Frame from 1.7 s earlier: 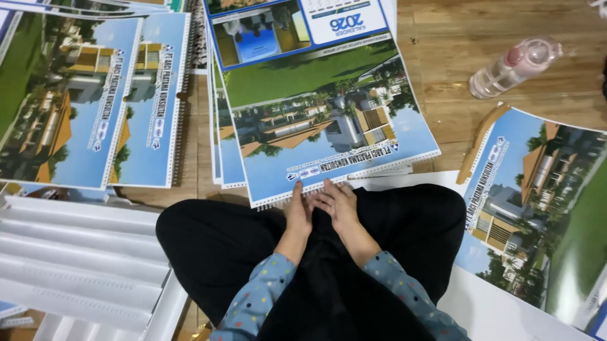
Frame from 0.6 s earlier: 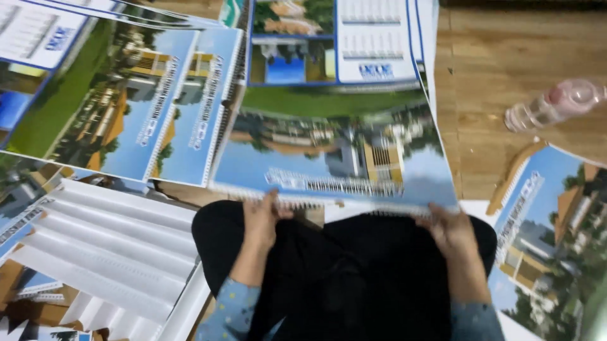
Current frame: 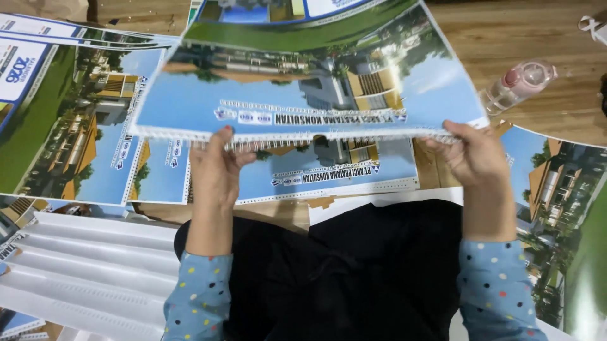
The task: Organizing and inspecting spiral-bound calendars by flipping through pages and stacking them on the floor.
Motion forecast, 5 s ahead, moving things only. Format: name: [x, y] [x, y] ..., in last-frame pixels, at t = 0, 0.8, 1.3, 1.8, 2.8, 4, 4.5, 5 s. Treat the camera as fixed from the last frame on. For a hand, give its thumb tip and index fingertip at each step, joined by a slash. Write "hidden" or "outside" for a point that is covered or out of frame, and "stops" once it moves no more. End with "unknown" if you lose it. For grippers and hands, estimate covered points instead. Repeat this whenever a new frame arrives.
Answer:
spiral-bound 2026 wall calendar: [308, 38] [313, 98] [315, 106] [208, 90] outside [94, 124] stops
accordion-folded white paper: [90, 275] [90, 275] [90, 275] [90, 275] [90, 275] [90, 275] [71, 304] outside
left hand: [226, 132]/[223, 120] [276, 194]/[285, 195] [264, 176]/[261, 166] [177, 209]/[172, 197] [14, 188]/outside [103, 266]/[48, 279] [68, 331]/outside outside
right hand: [452, 129]/[447, 108] [367, 183]/[376, 184] [388, 199]/[393, 183] [332, 171]/[332, 159] [278, 200]/[282, 182] [318, 259]/[309, 248] [321, 272]/[312, 260] [319, 273]/[315, 262]

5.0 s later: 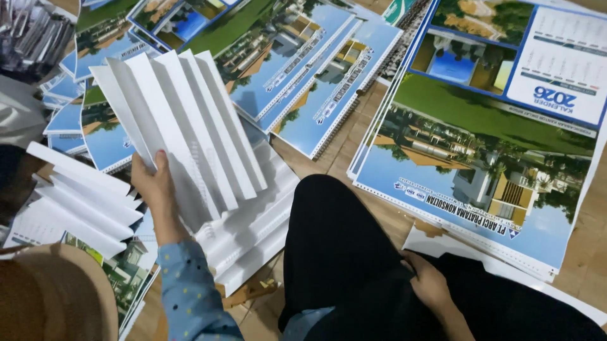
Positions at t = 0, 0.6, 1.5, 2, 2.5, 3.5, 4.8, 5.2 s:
2026 wall calendar with punched pages: [493, 118] [493, 118] [469, 101] [469, 97] [472, 97] [470, 96] [469, 95] [479, 97]
accordion-folded white paper: [180, 133] [205, 160] [317, 171] stops
left hand: [159, 156]/[151, 150] [232, 199]/[221, 196] [449, 271]/[460, 252] [452, 215]/[476, 194] [462, 218]/[478, 192] [500, 202]/[504, 193] [492, 196]/[498, 186] [504, 211]/[511, 199]
right hand: [404, 269]/[402, 257] [404, 264]/[401, 256] [576, 248]/[578, 241] [569, 244]/[570, 243] [581, 242]/[573, 244] [551, 242]/[555, 235] [606, 184]/outside [576, 222]/[573, 210]

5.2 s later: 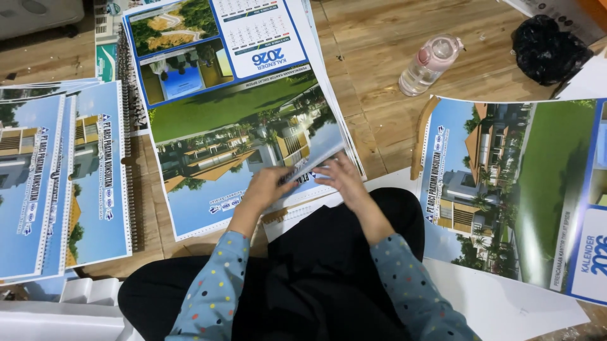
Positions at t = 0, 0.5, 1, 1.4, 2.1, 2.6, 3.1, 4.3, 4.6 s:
left hand: [295, 185]/[295, 172] [294, 190]/[292, 173] [295, 193]/[292, 173] [294, 182]/[294, 170] [285, 169]/[287, 166] [292, 181]/[290, 168] [289, 182]/[285, 170] [253, 154]/[259, 152] [250, 152]/[254, 150]
right hand: [332, 160]/[327, 152] [326, 169]/[328, 152] [318, 172]/[328, 152] [320, 170]/[326, 152] [313, 171]/[330, 156] [293, 171]/[303, 153] [292, 172]/[301, 154] [318, 186]/[313, 181] [322, 187]/[319, 190]

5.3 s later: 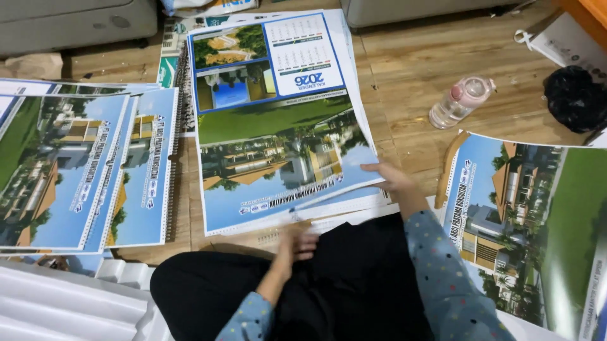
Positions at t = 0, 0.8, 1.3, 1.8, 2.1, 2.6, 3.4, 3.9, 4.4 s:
2026 wall calendar with punched pages: [275, 121] [281, 113] [310, 108] [302, 143] [295, 138] [300, 126] [274, 131] stops
accordion-folded white paper: [71, 305] [71, 305] [71, 305] [71, 305] [71, 305] outside outside outside [243, 209]
left hand: [295, 229]/[312, 234] [223, 159]/[217, 154] [206, 144]/[178, 135] [219, 173]/[210, 162] [219, 194]/[213, 183] outside outside [79, 253]/[55, 234] [239, 212]/[232, 209]
right hand: [364, 166]/[366, 160] [370, 139]/[376, 137] [385, 153]/[403, 144] unknown

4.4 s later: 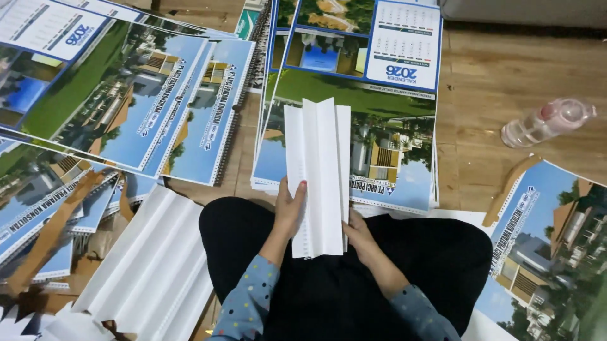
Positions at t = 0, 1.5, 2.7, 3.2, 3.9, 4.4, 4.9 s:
accordion-folded white paper: [318, 178] outside [546, 69] stops
white spiral binding wire: hidden [295, 243] [370, 213] [379, 206] [383, 204] stops
left hand: [303, 179]/[292, 175] [285, 189]/[296, 183] [351, 202]/[349, 205] [367, 200]/[361, 203] [374, 196]/[372, 203] [376, 193]/[373, 204] [377, 192]/[371, 204]
right hand: [335, 215]/[342, 206] outside [384, 207]/[382, 211] [407, 205]/[405, 208] [411, 203]/[408, 209] stops

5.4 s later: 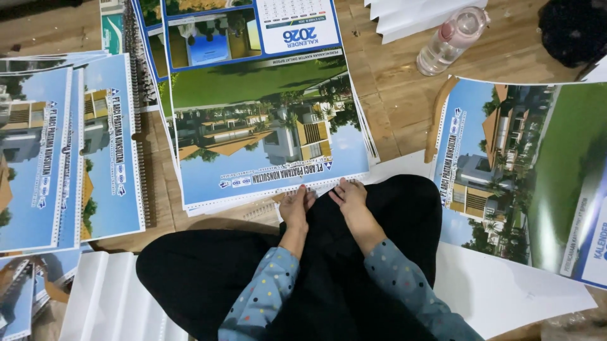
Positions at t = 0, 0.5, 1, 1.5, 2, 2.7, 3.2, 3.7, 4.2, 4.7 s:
left hand: [302, 186]/[297, 194] [291, 190]/[290, 197] [295, 190]/[294, 193] [293, 188]/[285, 196] [299, 184]/[289, 194] [289, 187]/[282, 198] [292, 182]/[281, 195] [295, 184]/[285, 194] [289, 183]/[280, 198] [290, 185]/[284, 195]
right hand: [344, 179]/[358, 181] [348, 181]/[351, 180] [354, 176]/[354, 175] [350, 180]/[352, 177] [351, 176]/[347, 178] [353, 176]/[355, 178] [350, 179]/[351, 176] [359, 177]/[360, 177] stops

